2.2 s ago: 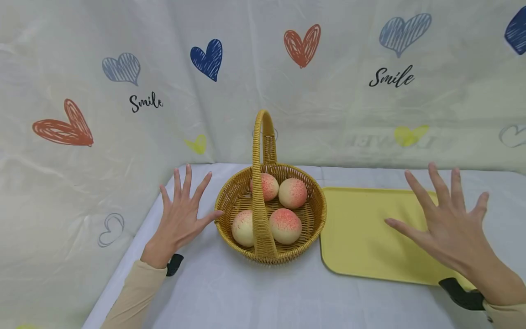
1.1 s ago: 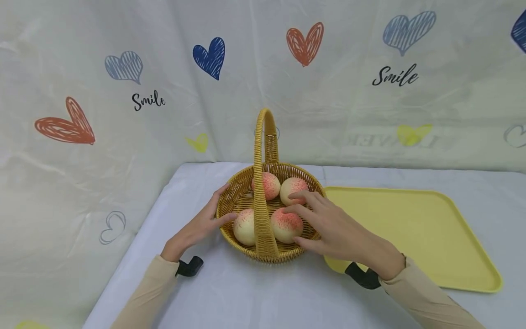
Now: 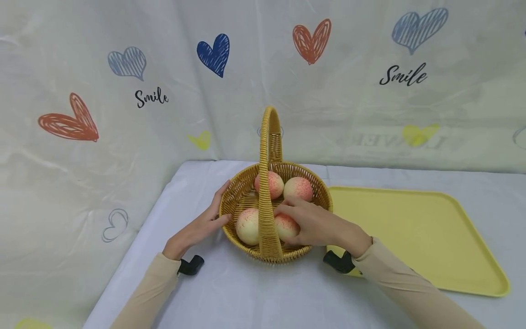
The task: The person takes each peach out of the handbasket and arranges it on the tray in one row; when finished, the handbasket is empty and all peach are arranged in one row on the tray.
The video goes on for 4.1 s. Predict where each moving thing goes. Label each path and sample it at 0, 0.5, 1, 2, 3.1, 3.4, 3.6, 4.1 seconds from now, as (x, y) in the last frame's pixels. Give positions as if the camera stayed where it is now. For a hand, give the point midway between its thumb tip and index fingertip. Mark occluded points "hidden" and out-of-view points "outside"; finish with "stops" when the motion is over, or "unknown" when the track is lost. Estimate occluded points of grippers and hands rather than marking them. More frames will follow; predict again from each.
pink and cream peach: (288, 226) (294, 223) (333, 202) (357, 214) (348, 217) stops
right hand: (285, 231) (294, 228) (329, 211) (353, 217) (345, 221) (344, 221) (345, 221) (348, 200)

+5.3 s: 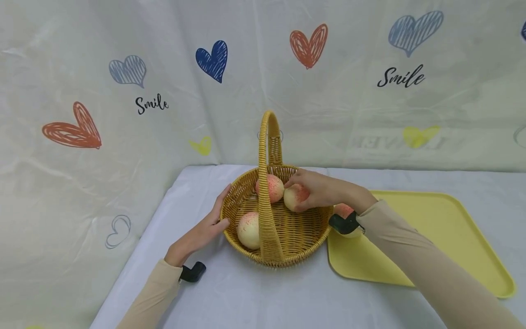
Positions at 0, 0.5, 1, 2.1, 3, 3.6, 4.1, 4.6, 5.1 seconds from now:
pink and cream peach: (298, 196) (297, 203) (296, 219) (308, 213) (398, 201) (388, 223) stops
right hand: (297, 200) (297, 208) (295, 224) (307, 218) (395, 207) (388, 227) stops

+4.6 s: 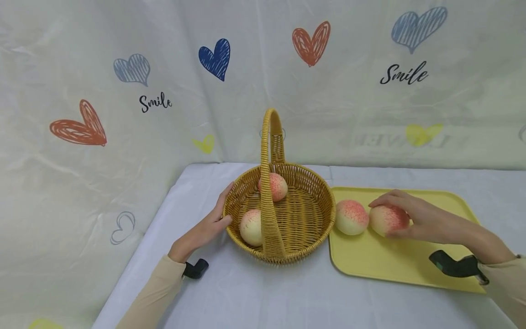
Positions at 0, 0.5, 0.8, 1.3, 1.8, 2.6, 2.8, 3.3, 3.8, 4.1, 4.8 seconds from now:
reddish pink peach: (273, 187) (273, 187) (273, 187) (273, 187) (273, 187) (270, 188) (270, 188) (276, 202) (277, 207) (278, 208) (340, 194)
right hand: (386, 223) (387, 221) (392, 217) (342, 185) (282, 186) (270, 200) (271, 200) (283, 210) (281, 214) (281, 215) (340, 204)

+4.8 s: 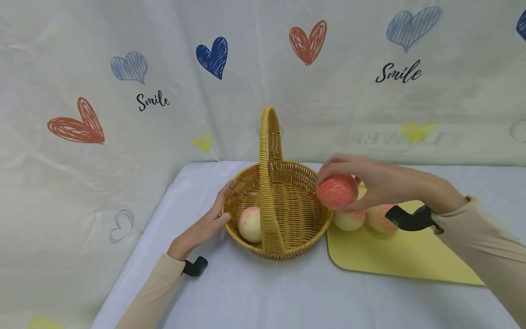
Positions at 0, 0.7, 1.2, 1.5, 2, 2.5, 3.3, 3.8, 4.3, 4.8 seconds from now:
reddish pink peach: (337, 190) (440, 209) (426, 219) (426, 216) stops
right hand: (338, 200) (439, 214) (426, 221) (425, 219) (423, 220) (427, 218) (340, 201) (269, 221) (261, 231) (271, 226)

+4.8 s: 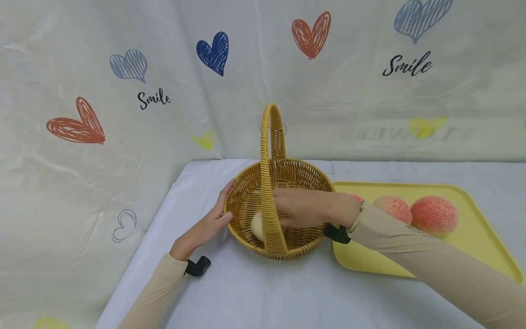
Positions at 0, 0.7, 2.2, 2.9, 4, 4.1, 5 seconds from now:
mostly cream peach: (266, 225) (274, 225) (288, 226) (325, 205) (480, 214) (477, 214) (475, 217)
right hand: (274, 226) (272, 233) (288, 231) (325, 211) (480, 217) (478, 217) (473, 219)

